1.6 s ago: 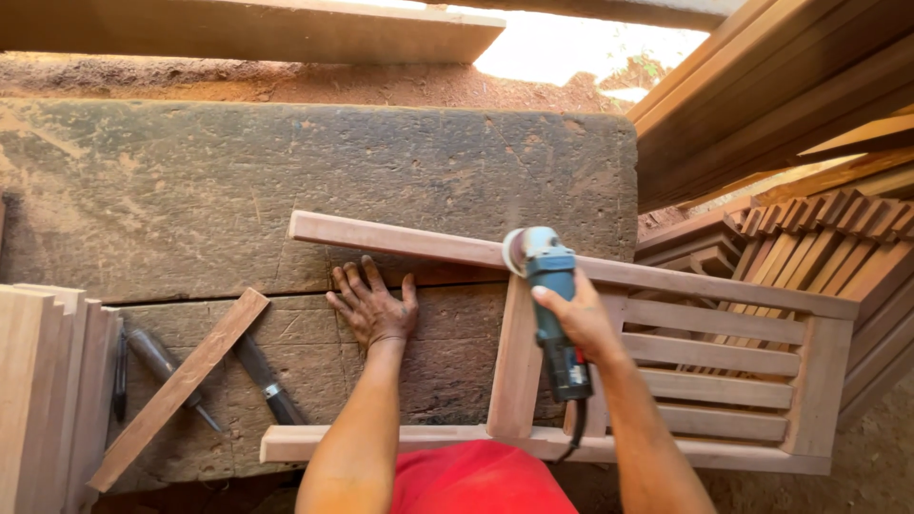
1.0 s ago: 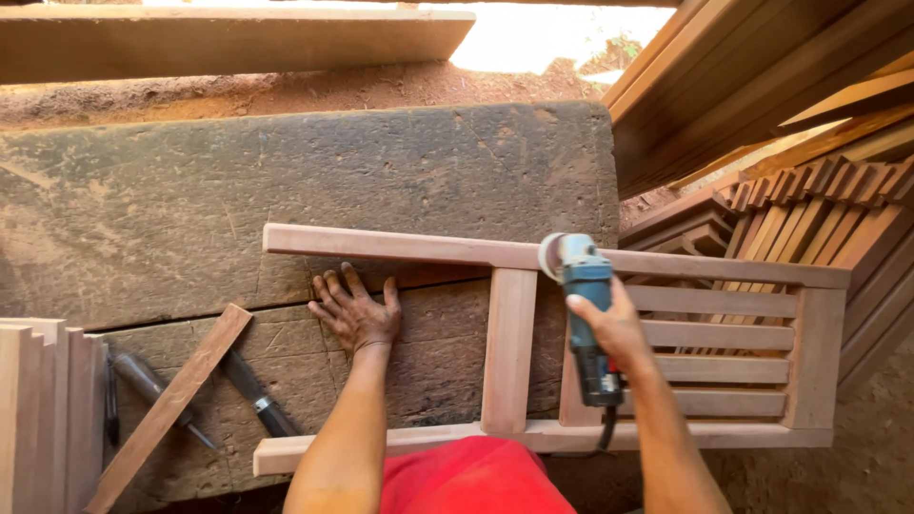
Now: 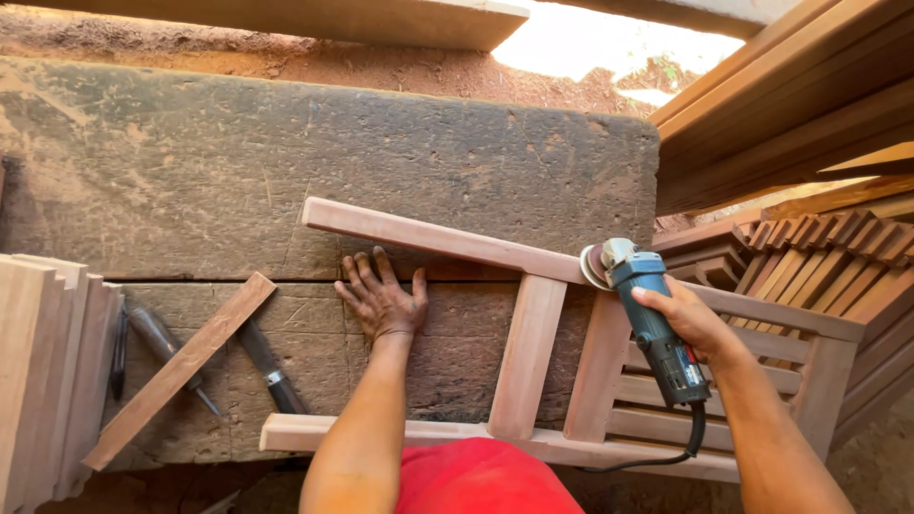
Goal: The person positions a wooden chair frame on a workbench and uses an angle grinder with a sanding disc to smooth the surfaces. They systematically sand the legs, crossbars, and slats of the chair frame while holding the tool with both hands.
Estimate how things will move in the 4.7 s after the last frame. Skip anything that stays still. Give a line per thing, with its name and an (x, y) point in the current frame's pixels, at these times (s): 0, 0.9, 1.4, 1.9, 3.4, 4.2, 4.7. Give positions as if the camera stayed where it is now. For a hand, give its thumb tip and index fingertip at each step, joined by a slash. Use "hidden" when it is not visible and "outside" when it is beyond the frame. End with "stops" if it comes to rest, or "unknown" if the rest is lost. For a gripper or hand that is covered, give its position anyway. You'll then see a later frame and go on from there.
teal angle grinder with sanding disc: (650, 311) (811, 209) (645, 325) (726, 304) (601, 272) (666, 315) (554, 309)
right hand: (634, 289)/(641, 283) (791, 268)/(801, 181) (630, 321)/(637, 300) (707, 289)/(697, 282) (580, 263)/(582, 249) (641, 304)/(655, 291) (521, 313)/(552, 273)

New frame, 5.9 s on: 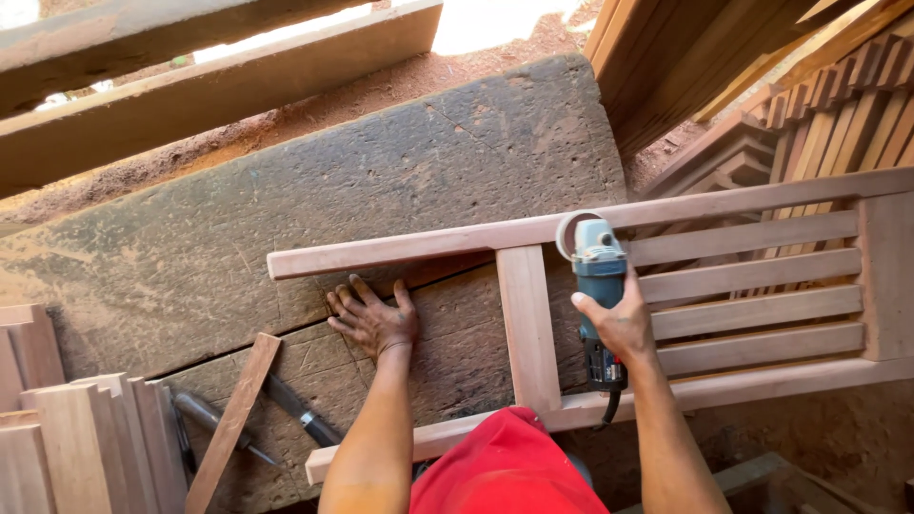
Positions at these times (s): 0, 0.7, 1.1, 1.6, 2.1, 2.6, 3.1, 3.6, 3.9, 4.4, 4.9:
teal angle grinder with sanding disc: (600, 291) (564, 285) (620, 277) (543, 279) (642, 266) (633, 268) (559, 276) (613, 283) (597, 292) (543, 295) (604, 282)
right hand: (568, 295)/(612, 255) (534, 291)/(574, 245) (591, 278)/(634, 245) (518, 285)/(553, 236) (611, 266)/(644, 246) (605, 268)/(635, 249) (529, 281)/(567, 237) (583, 283)/(617, 259) (564, 293)/(595, 265) (509, 303)/(548, 254) (569, 286)/(607, 248)

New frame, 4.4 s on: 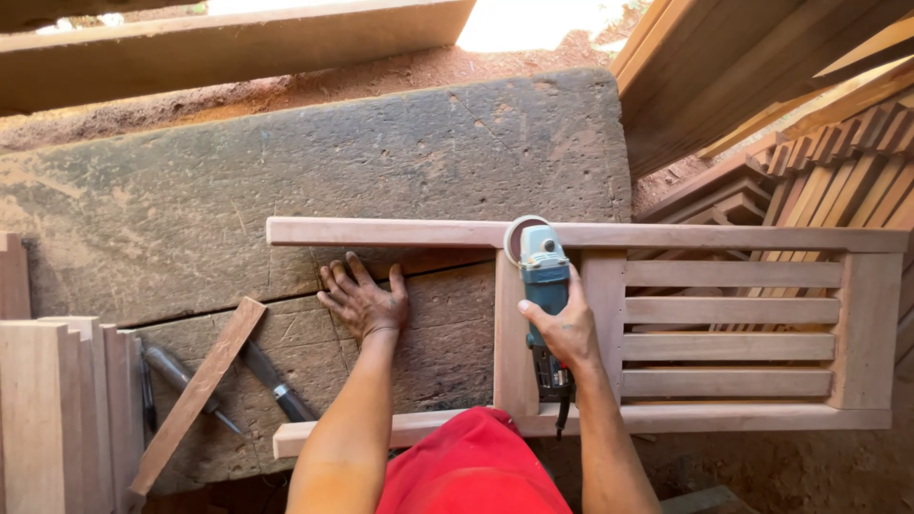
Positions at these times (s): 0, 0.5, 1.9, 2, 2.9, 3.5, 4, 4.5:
teal angle grinder with sanding disc: (547, 298) (610, 293) (584, 284) (601, 281) (575, 284) (556, 287) (674, 284) (676, 278)
right hand: (512, 303)/(557, 258) (574, 293)/(616, 260) (558, 289)/(603, 247) (571, 285)/(618, 244) (551, 286)/(595, 248) (526, 288)/(570, 247) (642, 273)/(677, 258) (645, 266)/(669, 256)

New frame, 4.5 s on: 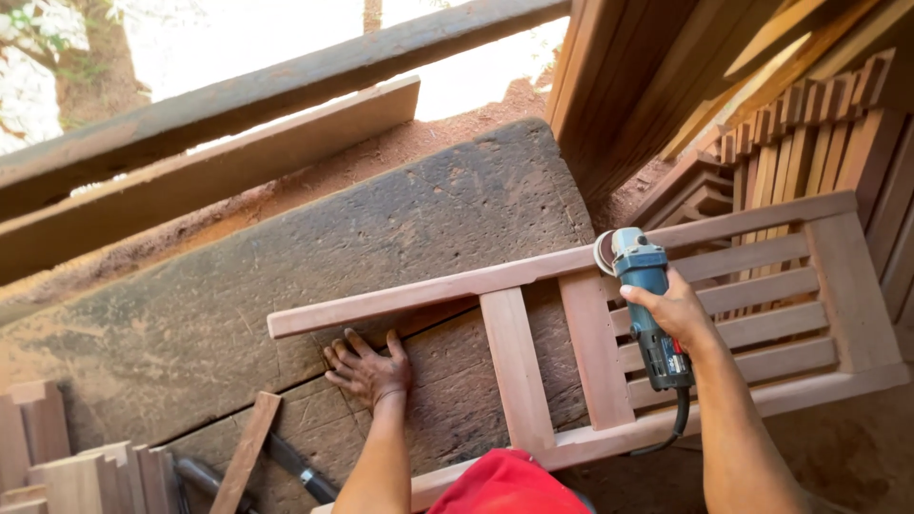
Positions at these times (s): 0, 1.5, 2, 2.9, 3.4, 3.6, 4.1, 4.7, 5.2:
teal angle grinder with sanding disc: (647, 300) (597, 303) (587, 293) (591, 304) (644, 300) (677, 296) (560, 315) (640, 324) (520, 332)
right hand: (615, 294)/(637, 280) (565, 299)/(582, 280) (557, 288)/(569, 274) (557, 307)/(577, 278) (610, 294)/(633, 273) (650, 286)/(671, 277) (530, 325)/(556, 276) (607, 323)/(637, 306) (488, 346)/(521, 293)

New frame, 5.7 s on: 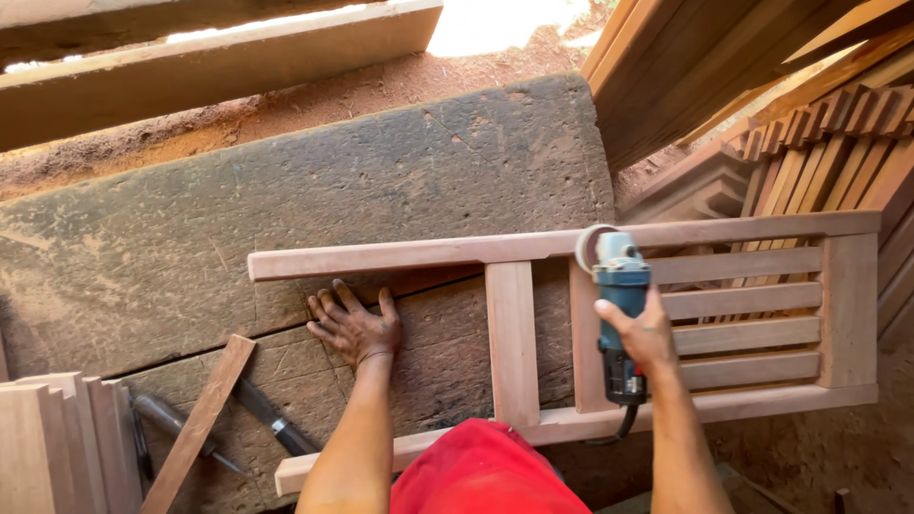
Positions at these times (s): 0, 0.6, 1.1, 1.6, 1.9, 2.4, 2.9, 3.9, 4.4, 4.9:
teal angle grinder with sanding disc: (621, 304) (590, 303) (534, 302) (476, 308) (559, 292) (582, 307) (466, 298) (635, 295) (565, 309) (581, 305)
right hand: (588, 304)/(619, 281) (555, 300)/(592, 272) (500, 304)/(541, 259) (444, 319)/(483, 268) (529, 297)/(569, 263) (544, 300)/(575, 281) (431, 302)/(457, 266) (610, 281)/(639, 275) (536, 307)/(581, 273) (550, 306)/(591, 269)

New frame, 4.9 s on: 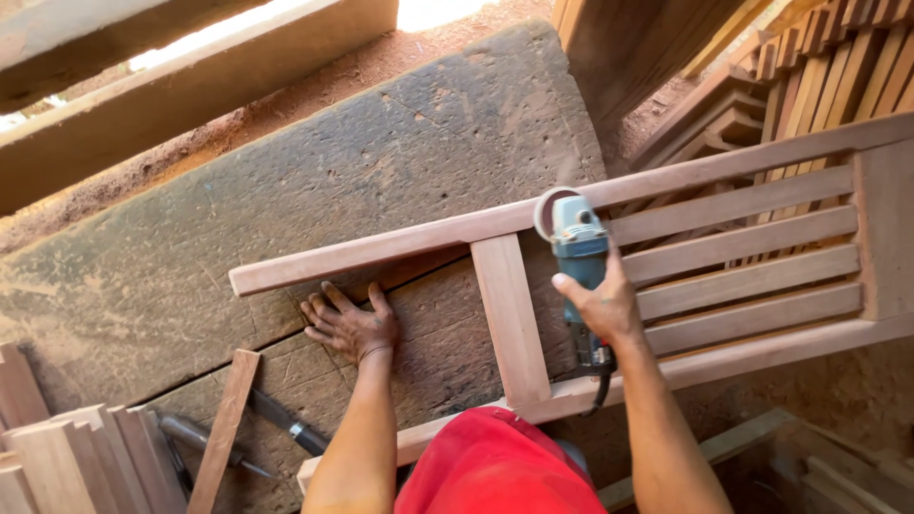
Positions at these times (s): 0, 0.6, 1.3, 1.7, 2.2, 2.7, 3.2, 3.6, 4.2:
teal angle grinder with sanding disc: (583, 271) (576, 273) (584, 272) (581, 275) (524, 287) (628, 270) (563, 278) (515, 289) (580, 279)
right hand: (547, 277)/(592, 231) (543, 278)/(591, 230) (548, 277)/(594, 231) (548, 282)/(595, 238) (498, 299)/(535, 242) (594, 266)/(638, 228) (541, 286)/(582, 236) (494, 303)/(529, 247) (555, 289)/(597, 237)

